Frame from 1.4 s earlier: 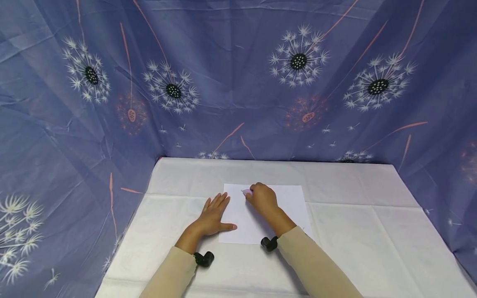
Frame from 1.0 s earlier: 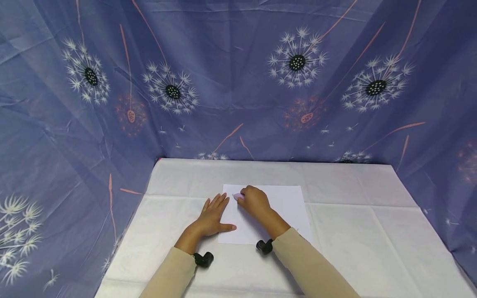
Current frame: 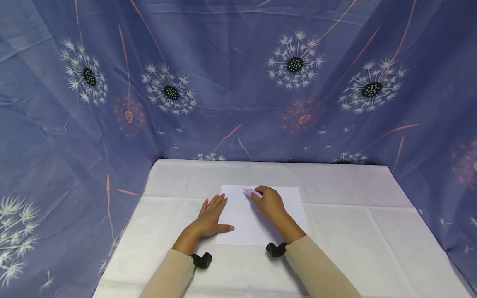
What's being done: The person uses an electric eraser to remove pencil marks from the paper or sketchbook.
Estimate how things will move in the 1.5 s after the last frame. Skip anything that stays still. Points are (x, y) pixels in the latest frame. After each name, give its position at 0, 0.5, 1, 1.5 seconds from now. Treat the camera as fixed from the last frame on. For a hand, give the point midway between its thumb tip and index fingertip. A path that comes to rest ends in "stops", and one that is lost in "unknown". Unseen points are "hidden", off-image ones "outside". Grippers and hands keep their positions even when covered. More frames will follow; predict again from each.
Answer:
light purple electric eraser: (253, 193) (267, 193) (288, 196) (308, 205)
right hand: (256, 194) (268, 193) (290, 197) (312, 206)

